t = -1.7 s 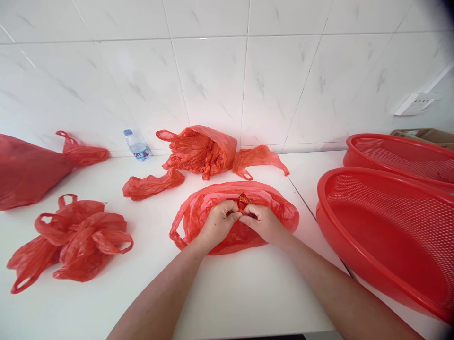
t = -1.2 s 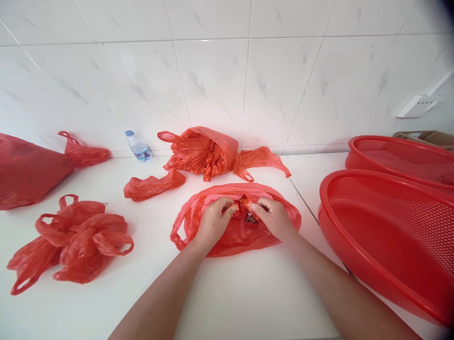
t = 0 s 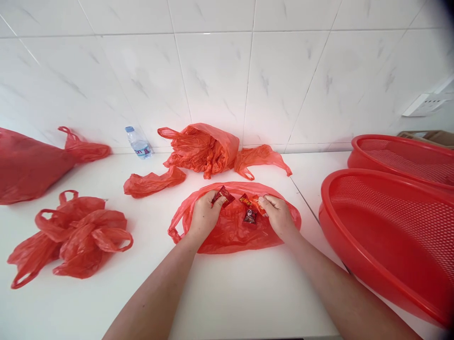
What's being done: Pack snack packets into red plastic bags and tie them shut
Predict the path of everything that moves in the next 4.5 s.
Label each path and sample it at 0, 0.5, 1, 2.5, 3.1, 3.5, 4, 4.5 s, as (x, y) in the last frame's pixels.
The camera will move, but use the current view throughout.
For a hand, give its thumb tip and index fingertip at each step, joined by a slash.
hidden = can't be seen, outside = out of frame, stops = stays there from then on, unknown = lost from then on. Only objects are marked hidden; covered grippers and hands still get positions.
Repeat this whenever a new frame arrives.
orange snack packet: (251, 203) (250, 203) (246, 200) (234, 203) (240, 201) (246, 200) stops
dark red snack packet: (223, 196) (220, 195) (222, 197) (222, 197) (221, 197) (223, 204) (222, 208) (222, 208)
left hand: (223, 197)/(221, 205) (221, 197)/(222, 200) (222, 199)/(227, 193) (220, 199)/(226, 194) (217, 203)/(225, 194) (214, 209)/(228, 199) (213, 222)/(219, 211) (187, 235)/(177, 214)
right hand: (260, 198)/(273, 209) (257, 200)/(271, 211) (255, 202)/(249, 204) (235, 221)/(229, 213) (248, 210)/(241, 204) (249, 209)/(249, 218) (293, 224)/(285, 224) (285, 225)/(278, 209)

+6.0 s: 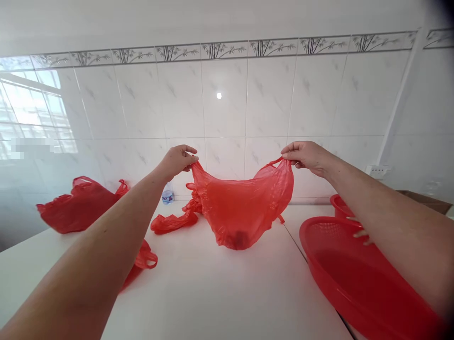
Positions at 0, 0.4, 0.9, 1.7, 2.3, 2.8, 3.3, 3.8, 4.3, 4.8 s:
red plastic bag with handles: (240, 210) (232, 214) (232, 213) (237, 223) (241, 207) (239, 211) (243, 215) (242, 218) (242, 222) (244, 218)
left hand: (200, 159)/(198, 154) (194, 210)/(183, 195) (219, 219)/(214, 212) (217, 202)/(218, 197) (219, 191)/(222, 193) (237, 197)/(235, 199) (245, 206)/(233, 187) (232, 192)/(235, 192) (237, 197)/(241, 196) (229, 209)/(243, 207)
right hand: (280, 157)/(282, 154) (258, 202)/(273, 187) (254, 190)/(267, 184) (265, 188)/(249, 190) (261, 183)/(255, 197) (242, 189)/(236, 186) (245, 187)/(244, 193) (257, 184)/(239, 192) (244, 198)/(243, 192) (253, 188)/(246, 185)

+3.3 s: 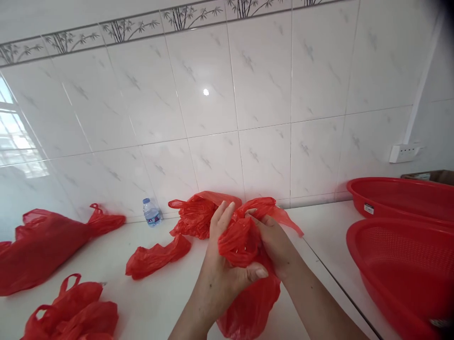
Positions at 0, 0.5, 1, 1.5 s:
red plastic bag with handles: (248, 274) (247, 283) (249, 288) (250, 282)
left hand: (250, 255)/(226, 212) (225, 223)/(231, 219) (234, 237)/(241, 233) (223, 256)/(247, 252)
right hand: (245, 213)/(245, 222) (266, 211)/(237, 224) (246, 229)/(243, 217) (260, 214)/(247, 209)

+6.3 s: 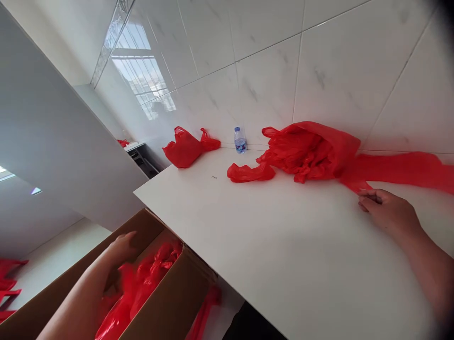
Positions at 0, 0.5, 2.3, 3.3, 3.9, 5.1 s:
crumpled red plastic bag: (250, 173) (253, 172) (334, 200) (341, 198) (332, 205) (329, 211)
right hand: (362, 201)/(358, 196) (363, 200)/(358, 196) (425, 198)/(408, 209) (372, 213)/(364, 202) (375, 214)/(378, 218) (351, 221)/(350, 222)

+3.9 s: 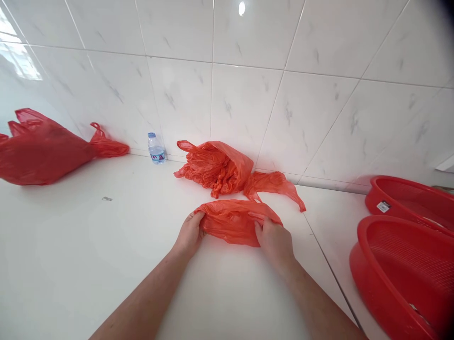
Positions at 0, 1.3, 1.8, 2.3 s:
crumpled red plastic bag: (234, 222) (226, 229) (235, 230) (239, 234)
right hand: (259, 223)/(262, 225) (246, 234)/(247, 234) (262, 233)/(260, 234) (265, 230)/(252, 225)

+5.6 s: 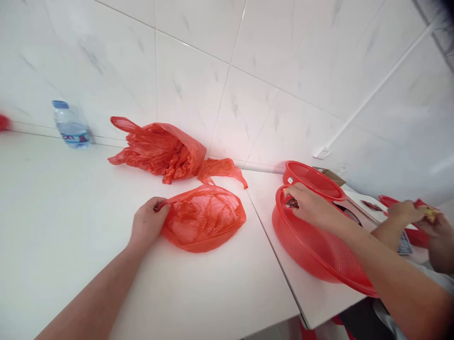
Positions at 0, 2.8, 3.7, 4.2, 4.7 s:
red and white snack packet: hidden (309, 201) (205, 203) stops

